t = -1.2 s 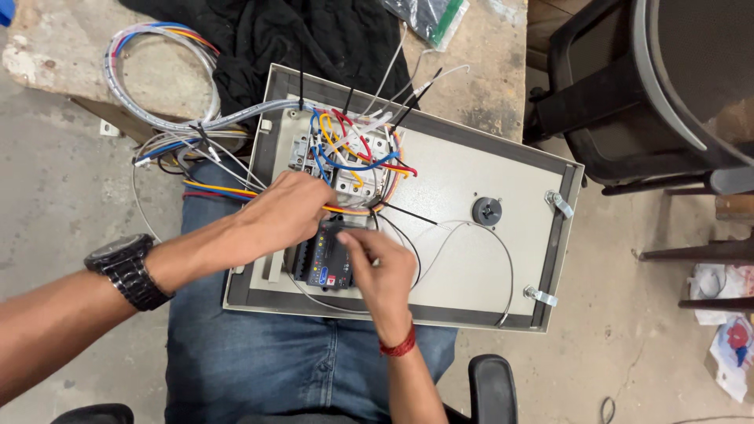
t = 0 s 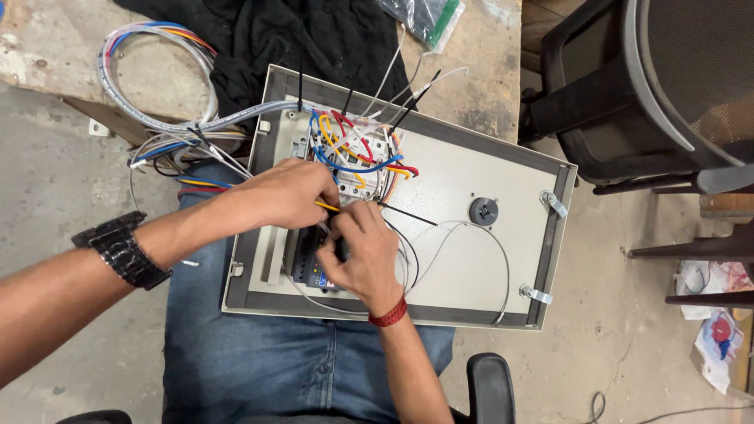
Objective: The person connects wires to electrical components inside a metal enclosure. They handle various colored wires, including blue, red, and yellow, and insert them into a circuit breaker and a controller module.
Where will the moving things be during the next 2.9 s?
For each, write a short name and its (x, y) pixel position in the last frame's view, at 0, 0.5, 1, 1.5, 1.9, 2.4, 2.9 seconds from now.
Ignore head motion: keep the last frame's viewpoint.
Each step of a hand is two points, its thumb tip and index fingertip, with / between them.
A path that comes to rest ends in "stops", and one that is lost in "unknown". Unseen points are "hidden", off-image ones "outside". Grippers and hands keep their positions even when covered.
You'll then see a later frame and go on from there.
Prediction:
translucent white spiral cable wrap: (326, 230) (324, 236) (321, 243) (328, 244) (339, 262) (285, 161) (343, 144)
bundle of red, yellow and blue wires: (328, 207) (330, 209) (328, 210) (333, 214) (334, 213) (303, 208) (320, 209)
right hand: (329, 237)/(335, 230) (313, 232)/(325, 220) (320, 250)/(334, 247) (283, 303)/(284, 297) (409, 379)/(377, 387) (336, 256)/(310, 221) (332, 219)/(339, 206)

